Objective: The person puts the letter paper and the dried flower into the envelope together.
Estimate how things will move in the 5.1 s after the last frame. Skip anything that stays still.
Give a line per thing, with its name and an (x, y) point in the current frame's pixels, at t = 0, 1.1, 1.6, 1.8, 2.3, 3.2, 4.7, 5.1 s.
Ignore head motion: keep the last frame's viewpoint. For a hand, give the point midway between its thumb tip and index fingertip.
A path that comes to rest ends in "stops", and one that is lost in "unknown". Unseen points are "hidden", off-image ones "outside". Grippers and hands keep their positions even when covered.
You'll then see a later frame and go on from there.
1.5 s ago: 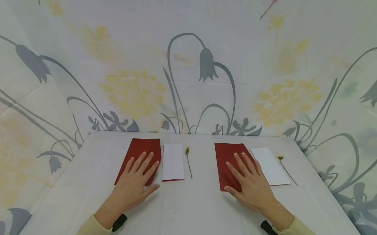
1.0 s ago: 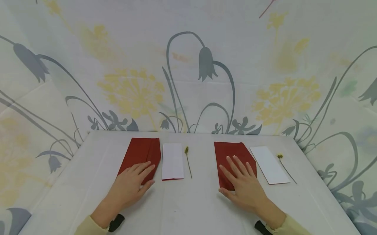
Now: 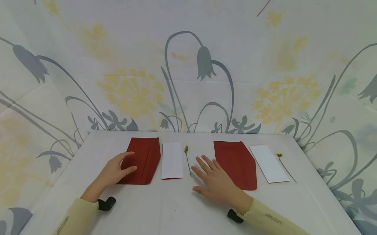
left hand: (137, 160) (139, 158) (145, 162) (146, 162) (147, 162) (146, 169) unknown
right hand: (194, 177) (154, 180) (150, 183) stops

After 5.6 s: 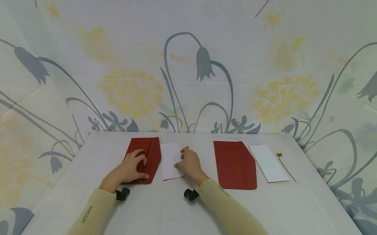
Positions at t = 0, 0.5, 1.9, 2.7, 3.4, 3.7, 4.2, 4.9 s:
folded white letter paper: (172, 161) (172, 161) (182, 161) (182, 168) (181, 172) (180, 168) (173, 156) (163, 155)
right hand: (180, 159) (181, 158) (188, 158) (189, 163) (189, 167) (189, 163) (183, 154) (173, 153)

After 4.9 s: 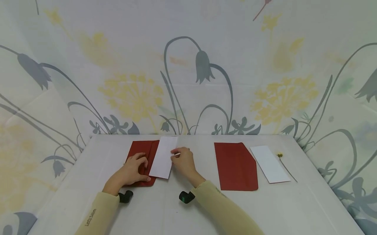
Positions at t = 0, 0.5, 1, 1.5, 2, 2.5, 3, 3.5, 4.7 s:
folded white letter paper: (164, 157) (160, 160) (156, 159) (156, 159) (156, 160) (153, 160) (151, 160) stops
right hand: (174, 155) (169, 156) (166, 156) (165, 156) (165, 156) (160, 155) (156, 158) (152, 158) (153, 159)

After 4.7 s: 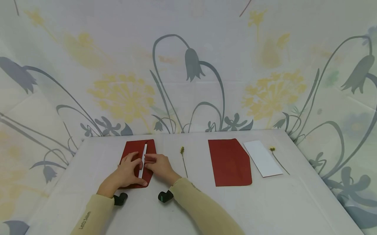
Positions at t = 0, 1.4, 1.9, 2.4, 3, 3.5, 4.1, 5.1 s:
right hand: (147, 160) (144, 162) (145, 162) (145, 163) (148, 164) (162, 155) (184, 154) (183, 161)

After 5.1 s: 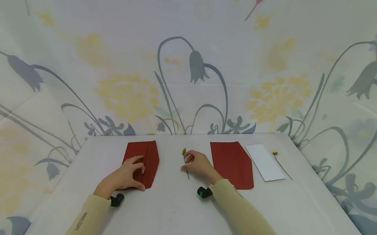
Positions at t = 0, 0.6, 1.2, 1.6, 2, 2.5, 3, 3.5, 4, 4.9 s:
dried yellow flower: (186, 163) (177, 166) (178, 164) (179, 163) (179, 163) (180, 156) (166, 161) (154, 167) (153, 169) hidden
right hand: (185, 163) (183, 166) (183, 166) (184, 166) (184, 165) (184, 160) (167, 162) (157, 169) (154, 169) (146, 162)

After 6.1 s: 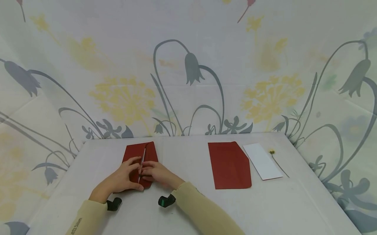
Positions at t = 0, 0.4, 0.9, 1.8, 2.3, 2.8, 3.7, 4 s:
right hand: (144, 167) (148, 168) (150, 170) (160, 167) (180, 162) (213, 158) (247, 170) (245, 175)

